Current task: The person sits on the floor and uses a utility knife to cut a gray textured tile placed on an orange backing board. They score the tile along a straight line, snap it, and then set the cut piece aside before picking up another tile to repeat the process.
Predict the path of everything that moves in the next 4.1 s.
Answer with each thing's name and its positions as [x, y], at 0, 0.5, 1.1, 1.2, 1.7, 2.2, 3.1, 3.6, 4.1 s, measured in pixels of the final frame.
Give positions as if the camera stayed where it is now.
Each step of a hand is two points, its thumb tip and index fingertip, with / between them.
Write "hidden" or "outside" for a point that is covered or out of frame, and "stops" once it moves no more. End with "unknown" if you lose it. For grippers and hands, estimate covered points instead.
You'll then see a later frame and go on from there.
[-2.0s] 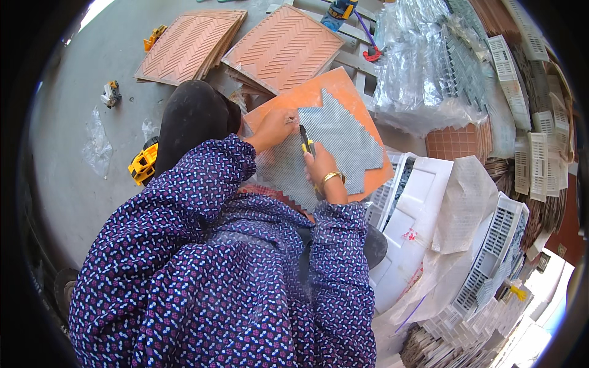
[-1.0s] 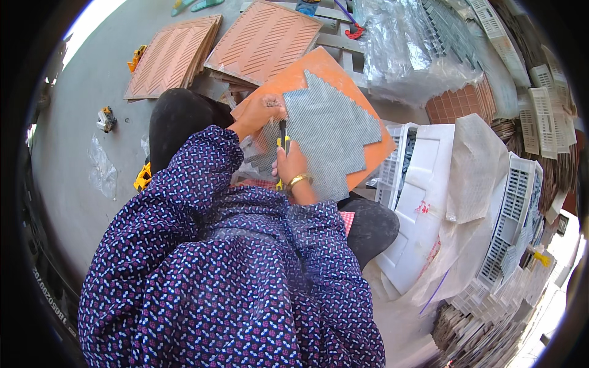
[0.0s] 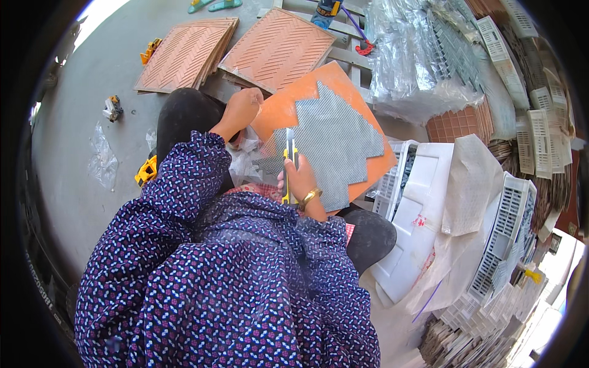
yellow and black utility knife: [290, 163] [287, 145] [285, 146] [284, 147] [287, 155] [292, 168] [286, 165] [277, 159] [264, 154]
left hand: [256, 104]/[260, 102] [267, 133]/[263, 131] [275, 138]/[273, 139] [274, 138]/[272, 138] [278, 135]/[273, 137] [278, 136]/[274, 136] [272, 143]/[271, 143] [276, 137]/[275, 136] [273, 131]/[270, 130]
right hand: [285, 160]/[286, 160] [286, 154]/[295, 150] [286, 156]/[291, 152] [286, 158]/[290, 154] [289, 167]/[295, 164] [290, 176]/[300, 171] [281, 167]/[284, 169] [273, 160]/[275, 161] [259, 155]/[264, 158]

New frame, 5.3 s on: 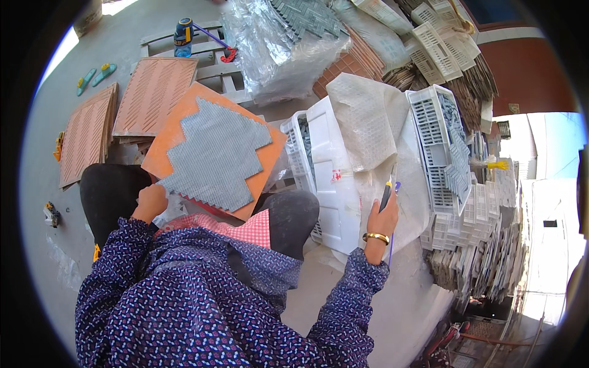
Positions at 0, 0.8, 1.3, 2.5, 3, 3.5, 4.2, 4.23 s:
yellow and black utility knife: [387, 194] [378, 215] stops
clear plastic sheet: hidden hidden [279, 163] [285, 80] [306, 26] [301, 30] [301, 22] [301, 23]
left hand: [164, 199]/[160, 196] [192, 188]/[200, 171] [188, 194]/[195, 177] [237, 68]/[232, 78] outside [297, 40]/[300, 26] [290, 20]/[293, 9] [290, 19]/[293, 8]
right hand: [376, 201]/[392, 190] [280, 190]/[285, 177] [291, 160]/[308, 155] [332, 72]/[330, 58] [298, 28]/[303, 16] [313, 25]/[318, 20] [304, 26]/[317, 27] [304, 26]/[318, 27]

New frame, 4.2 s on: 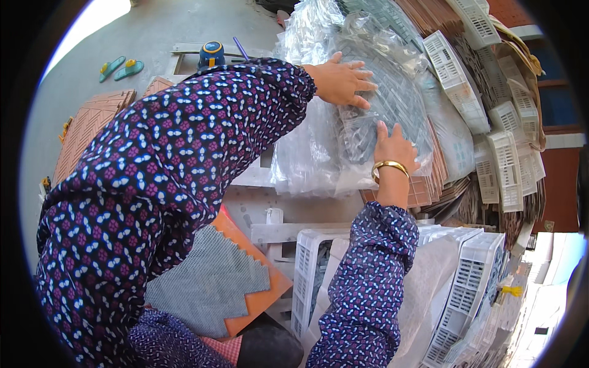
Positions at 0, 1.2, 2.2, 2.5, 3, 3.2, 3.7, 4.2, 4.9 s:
gray herringbone mosaic tile sheet: [202, 281] [203, 268] [205, 317] [177, 297] [388, 130] [393, 105] [382, 93] stops
clear plastic sheet: [379, 120] [395, 129] [395, 129] [395, 129] hidden hidden hidden hidden hidden
left hand: [367, 107]/[375, 86] [190, 307]/[203, 286] [61, 321]/[65, 278] [112, 219]/[125, 196] [338, 81]/[336, 80] [359, 67]/[350, 67] [208, 178]/[216, 166] [160, 236]/[164, 224] [162, 245]/[167, 234]
right hand: [382, 125]/[399, 129] [257, 281]/[260, 273] [216, 297]/[217, 274] [244, 317]/[252, 300] [439, 185]/[432, 179] [452, 145]/[445, 143] [358, 126]/[387, 111] [357, 144]/[379, 115] [362, 144]/[380, 116]

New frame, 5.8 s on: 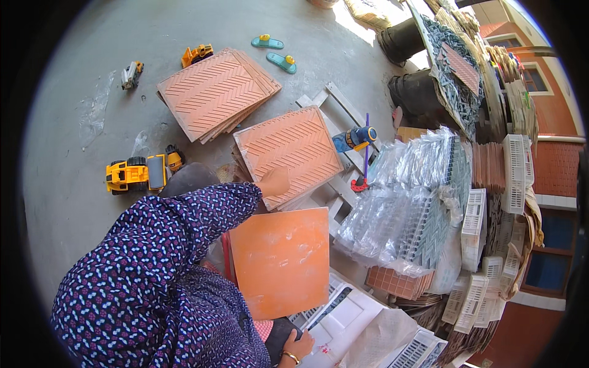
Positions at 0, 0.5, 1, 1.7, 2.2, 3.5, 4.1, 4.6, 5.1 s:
gray herringbone mosaic tile sheet: hidden hidden [246, 158] [246, 158] [246, 158] [246, 158] [298, 161] stops
pink herringbone mold tray: [289, 155] [291, 157] [299, 146] [292, 110] [160, 50] [225, 87] stops
left hand: [285, 184]/[282, 180] [264, 170]/[258, 175] [277, 141]/[276, 147] [230, 158]/[235, 160] [153, 122]/[162, 118] [243, 100]/[239, 102] [267, 175]/[265, 178] [265, 168]/[265, 176] [268, 163]/[269, 168]
right hand: [291, 330]/[305, 328] [297, 335]/[304, 335] [298, 334]/[304, 333] [303, 327]/[307, 327] [306, 325]/[310, 326] [296, 334]/[300, 335] stops

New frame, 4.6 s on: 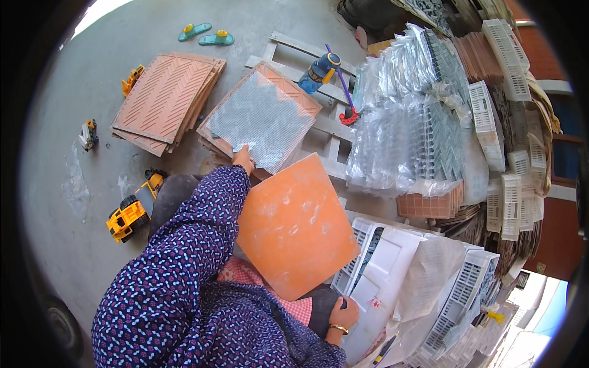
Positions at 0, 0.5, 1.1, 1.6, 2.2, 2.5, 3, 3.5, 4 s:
yellow and black utility knife: [385, 351] [385, 351] [385, 351] [385, 351] [385, 351] [391, 334] [400, 346] [266, 250] [250, 222]
gray herringbone mosaic tile sheet: [260, 121] [263, 121] [283, 118] [328, 293] [316, 262] [320, 279] [300, 282] [289, 263] [276, 247]
left hand: [243, 144]/[246, 151] [242, 137]/[247, 141] [262, 93]/[259, 96] [274, 200]/[274, 191] [262, 238]/[261, 241] [263, 247]/[260, 250] [240, 192]/[241, 185] [241, 198]/[238, 196] [244, 198]/[241, 199]
right hand: [340, 299]/[344, 298] [339, 300]/[343, 298] [337, 297]/[342, 296] [335, 293]/[341, 292] [340, 300]/[345, 297] [393, 335]/[403, 333] [390, 345]/[399, 342] [267, 254]/[278, 231] [250, 228]/[261, 205]

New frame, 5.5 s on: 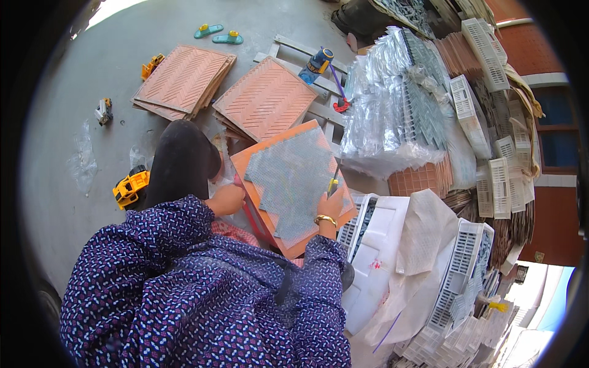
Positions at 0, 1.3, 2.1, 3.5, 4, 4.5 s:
yellow and black utility knife: [331, 185] [293, 160] [291, 170] [273, 188] [268, 196] [273, 194]
gray herringbone mosaic tile sheet: [293, 180] [293, 193] [294, 192] stops
left hand: [240, 202]/[237, 200] [282, 156]/[279, 155] [280, 154]/[277, 155] [277, 157]/[277, 155] [276, 153]/[275, 151] [226, 183]/[224, 184]
right hand: [323, 194]/[335, 188] [296, 171]/[295, 154] [297, 181]/[294, 166] [273, 182]/[281, 169] [267, 188]/[273, 175] [272, 199]/[279, 182]

